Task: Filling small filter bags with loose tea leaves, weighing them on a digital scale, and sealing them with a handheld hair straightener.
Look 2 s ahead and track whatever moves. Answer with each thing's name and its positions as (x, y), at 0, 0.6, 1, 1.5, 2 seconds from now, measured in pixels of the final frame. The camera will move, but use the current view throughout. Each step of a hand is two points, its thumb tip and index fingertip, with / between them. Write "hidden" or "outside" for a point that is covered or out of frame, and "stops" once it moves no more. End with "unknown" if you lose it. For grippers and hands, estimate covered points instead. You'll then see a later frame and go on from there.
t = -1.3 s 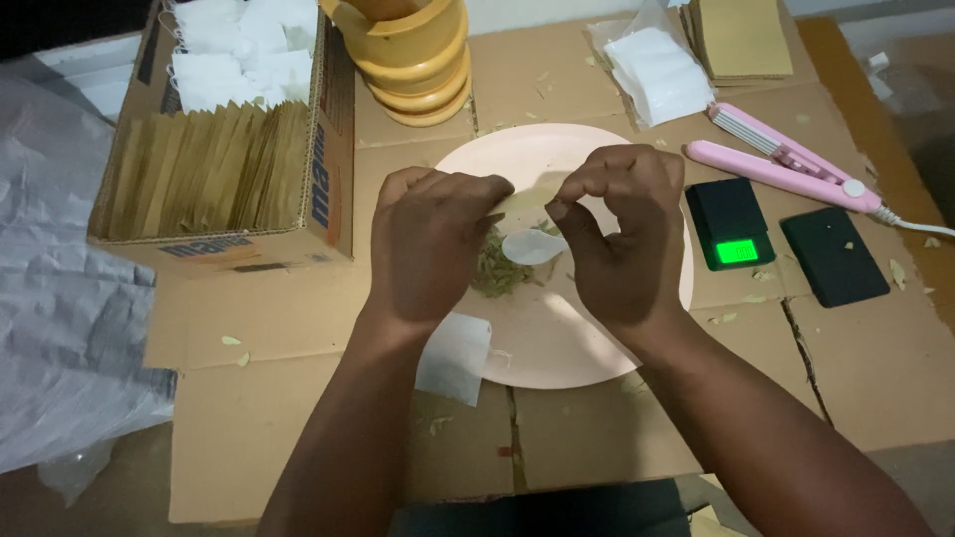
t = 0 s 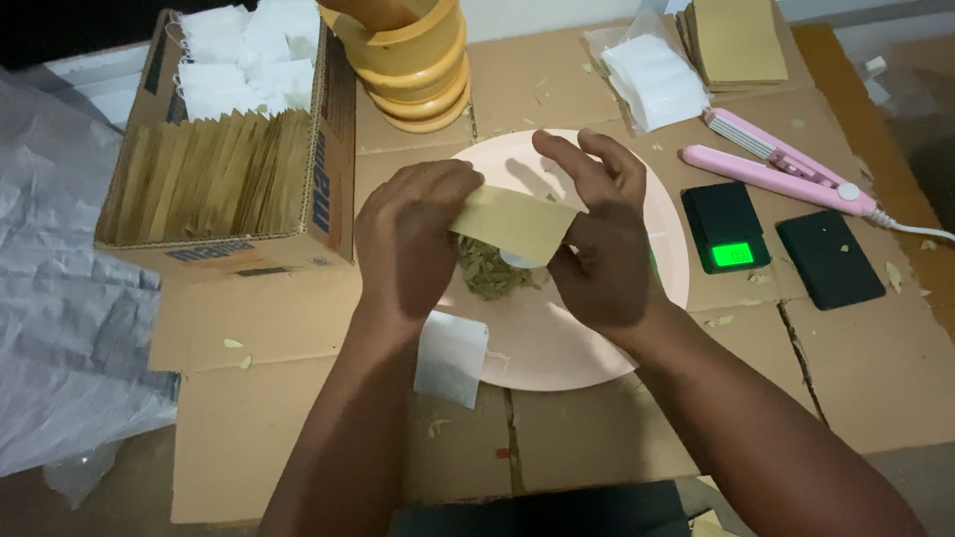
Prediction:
small brown paper envelope: (513, 224) (510, 211) (526, 228) (521, 266) (494, 245)
left hand: (448, 203)/(477, 173) (417, 228)/(472, 166) (498, 262)/(517, 144) (511, 286)/(552, 222) (496, 272)/(511, 200)
right hand: (571, 231)/(546, 248) (545, 206)/(564, 136) (600, 197)/(562, 129) (558, 228)/(509, 179) (523, 214)/(527, 235)

